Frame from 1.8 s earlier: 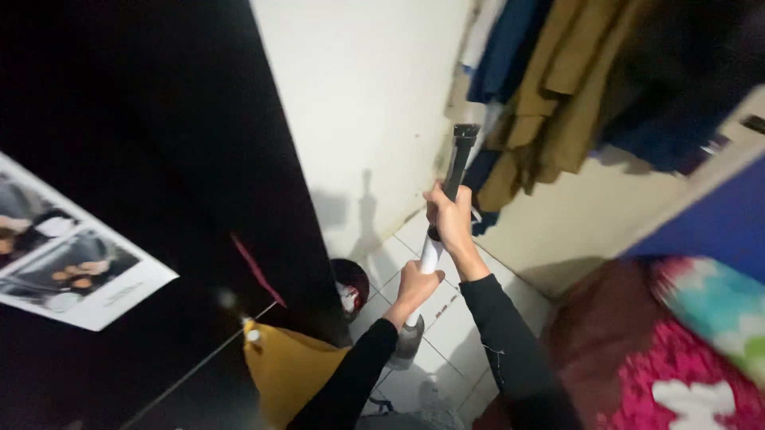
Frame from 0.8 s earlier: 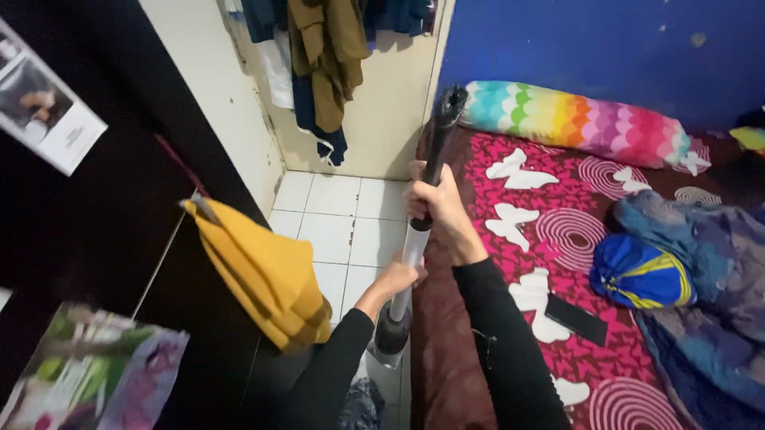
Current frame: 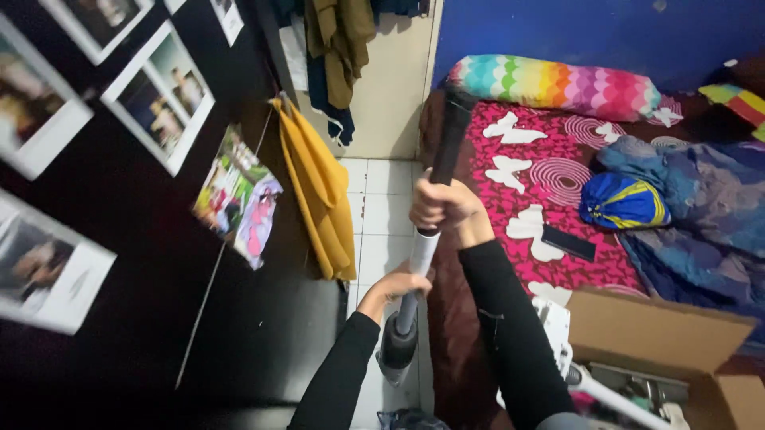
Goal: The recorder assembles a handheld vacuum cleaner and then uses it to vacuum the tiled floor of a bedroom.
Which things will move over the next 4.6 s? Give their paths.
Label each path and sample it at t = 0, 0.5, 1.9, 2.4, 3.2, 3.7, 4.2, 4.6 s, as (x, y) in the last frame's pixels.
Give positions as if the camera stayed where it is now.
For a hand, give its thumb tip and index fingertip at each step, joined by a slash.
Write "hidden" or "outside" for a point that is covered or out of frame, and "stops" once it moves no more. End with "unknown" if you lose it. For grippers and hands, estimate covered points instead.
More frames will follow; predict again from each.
white handheld vacuum body with clear dust cup: (402, 332) (362, 401) outside outside outside outside outside outside
black crevice brush nozzle: (445, 161) (423, 239) (741, 377) (617, 343) (628, 398) outside stops
white floor head with extension tube: (586, 382) (586, 382) (586, 382) (586, 382) (560, 372) (658, 390) outside outside
left hand: (430, 284)/(428, 281) (409, 340)/(399, 342) outside outside outside outside outside outside
right hand: (425, 183)/(440, 200) (394, 250)/(400, 262) (699, 353)/(661, 358) (612, 356)/(622, 343) (562, 378)/(564, 365) (635, 387)/(644, 362) outside outside

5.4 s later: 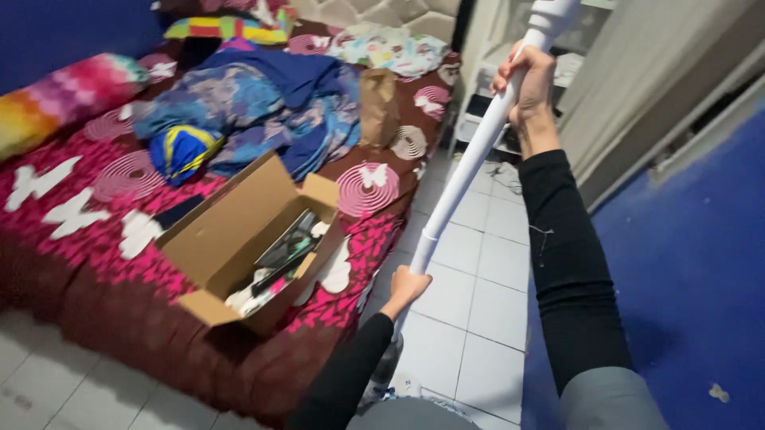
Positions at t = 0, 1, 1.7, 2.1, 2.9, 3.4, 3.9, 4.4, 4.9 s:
white handheld vacuum body with clear dust cup: (388, 349) (422, 281) (430, 301) (435, 294) (444, 282) (440, 294) (444, 289) (433, 282) (440, 297)
white floor head with extension tube: (502, 107) (520, 103) (550, 109) (562, 90) (522, 135) (534, 90) (538, 76) (547, 74) (535, 73)
left hand: (428, 277)/(418, 279) (473, 220)/(465, 224) (479, 256)/(474, 252) (492, 239)/(484, 242) (485, 232)/(485, 224) (482, 243)/(478, 238) (481, 223)/(476, 228) (483, 224)/(480, 229) (477, 218)/(471, 225)
right hand: (517, 59)/(516, 57) (498, 115)/(501, 122) (517, 150)/(521, 151) (516, 143)/(520, 148) (528, 115)/(524, 129) (506, 139)/(511, 141) (495, 126)/(499, 134) (502, 133)/(508, 139) (490, 136)/(493, 141)

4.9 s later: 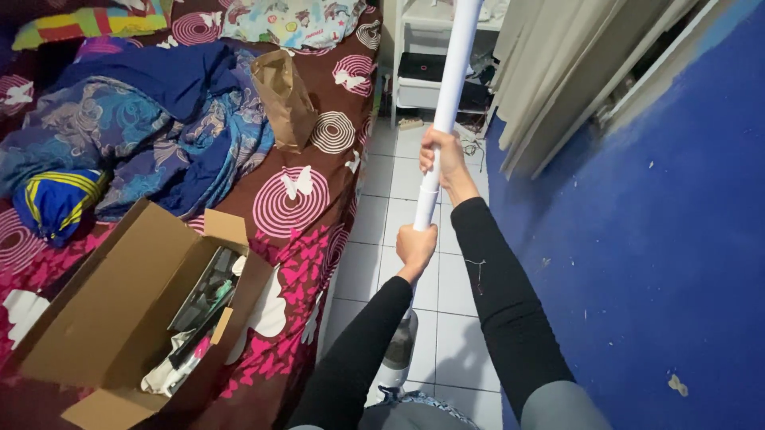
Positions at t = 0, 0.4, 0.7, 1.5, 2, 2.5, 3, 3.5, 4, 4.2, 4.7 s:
white handheld vacuum body with clear dust cup: (406, 322) (404, 332) (404, 333) (403, 297) (411, 288) (421, 305) (410, 322) (411, 310) (422, 320) (416, 339) (391, 388)
white floor head with extension tube: (457, 66) (446, 79) (439, 74) (423, 70) (411, 111) (433, 140) (421, 216) (409, 215) (410, 243) (403, 262) (377, 311)
left hand: (432, 226)/(427, 232) (428, 232)/(423, 239) (424, 235)/(420, 241) (422, 183)/(417, 191) (424, 156)/(421, 162) (432, 254)/(431, 265) (415, 317)/(406, 324) (418, 310)/(409, 322) (422, 313)/(421, 329) (417, 335)/(430, 349) (397, 408)/(396, 403)
right hand: (424, 137)/(430, 142) (412, 156)/(417, 166) (410, 161)/(414, 174) (427, 227)/(439, 217) (405, 323)/(419, 302) (423, 312)/(422, 307) (414, 319)/(402, 332) (423, 319)/(435, 325) (431, 333)/(418, 343) (425, 345)/(415, 355) (407, 392)/(396, 409)

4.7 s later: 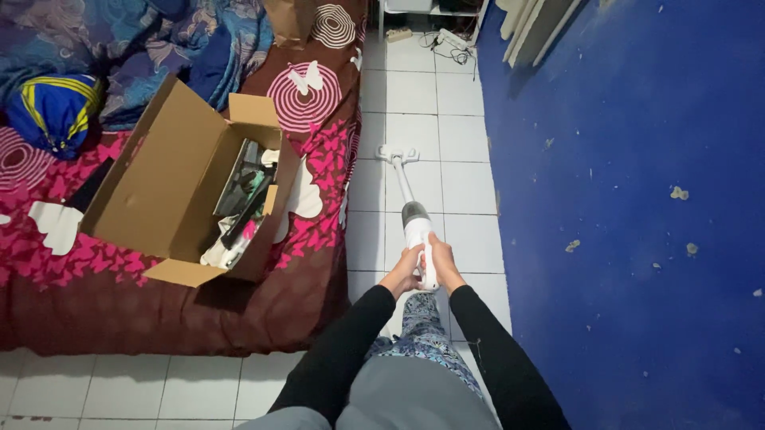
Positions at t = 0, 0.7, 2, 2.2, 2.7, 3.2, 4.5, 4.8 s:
white handheld vacuum body with clear dust cup: (417, 231) (393, 213) (413, 108) (401, 85) (361, 37) (337, 2) (358, 49) (379, 91)
white floor head with extension tube: (399, 166) (390, 156) (390, 45) (379, 23) outside outside outside (358, 32)
left hand: (425, 243)/(421, 246) (384, 233)/(393, 234) (426, 110)/(431, 122) (411, 89)/(412, 94) (369, 34)/(371, 41) outside/(343, 9) (370, 37)/(363, 42) (392, 85)/(384, 86)
right hand: (432, 231)/(423, 246) (392, 217)/(391, 223) (415, 135)/(418, 135) (406, 106)/(405, 108) (363, 57)/(363, 61) (340, 21)/(339, 25) (368, 64)/(367, 72) (395, 105)/(388, 113)

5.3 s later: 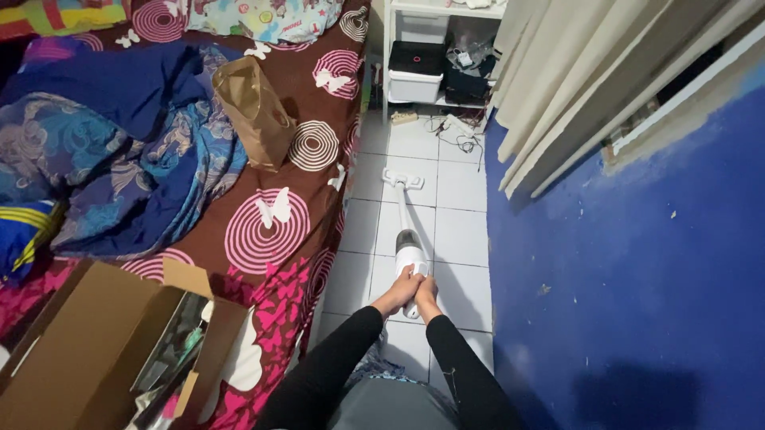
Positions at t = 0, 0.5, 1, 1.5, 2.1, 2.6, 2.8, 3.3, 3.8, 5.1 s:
white handheld vacuum body with clear dust cup: (410, 259) (417, 195) (420, 155) (423, 157) (444, 243) (457, 288) (462, 280) (473, 219) (476, 173) (481, 314)
white floor head with extension tube: (400, 189) (403, 133) (405, 95) (405, 91) (432, 166) (456, 207) (460, 200) (468, 148) (475, 106) (471, 238)
left hand: (423, 275)/(416, 262) (427, 200)/(421, 193) (425, 153)/(421, 155) (431, 165)/(420, 167) (457, 259)/(451, 252) (472, 315)/(454, 297) (479, 302)/(460, 285) (491, 228)/(473, 222) (489, 176)/(476, 174) (501, 341)/(481, 321)
right hand: (422, 273)/(416, 277) (425, 211)/(424, 218) (424, 173)/(429, 178) (418, 179)/(432, 178) (439, 262)/(451, 261) (458, 304)/(456, 304) (461, 295)/(463, 296) (471, 235)/(473, 240) (471, 193)/(478, 196) (490, 324)/(483, 324)

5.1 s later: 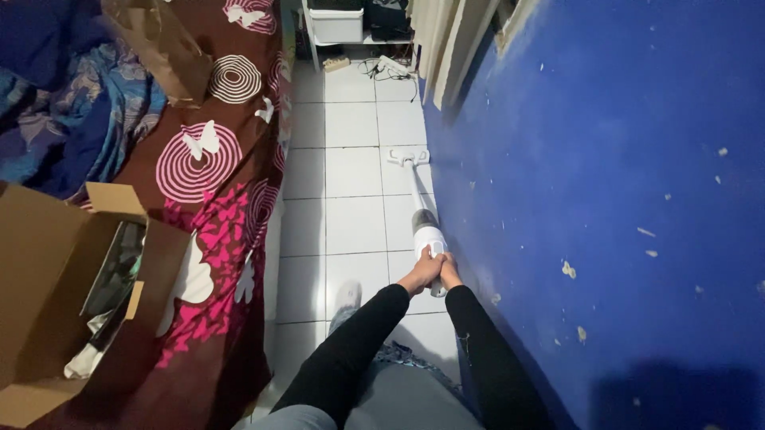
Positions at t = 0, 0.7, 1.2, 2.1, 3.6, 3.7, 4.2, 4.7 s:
white handheld vacuum body with clear dust cup: (428, 239) (420, 296) (404, 318) (386, 217) (321, 319) (315, 335) (294, 321) (288, 234)
white floor head with extension tube: (409, 166) (394, 217) (373, 238) (359, 146) (292, 240) (284, 256) (266, 249) (262, 159)
left hand: (444, 255)/(426, 243) (439, 321)/(431, 315) (421, 343)/(414, 340) (395, 229)/(391, 233) (333, 342)/(331, 358) (324, 360)/(321, 376) (296, 343)/(299, 360) (284, 249)/(291, 255)
right hand: (440, 250)/(435, 253) (432, 309)/(429, 310) (419, 329)/(416, 332) (397, 232)/(397, 237) (330, 340)/(331, 342) (325, 357)/(323, 360) (303, 338)/(307, 340) (299, 251)/(304, 254)

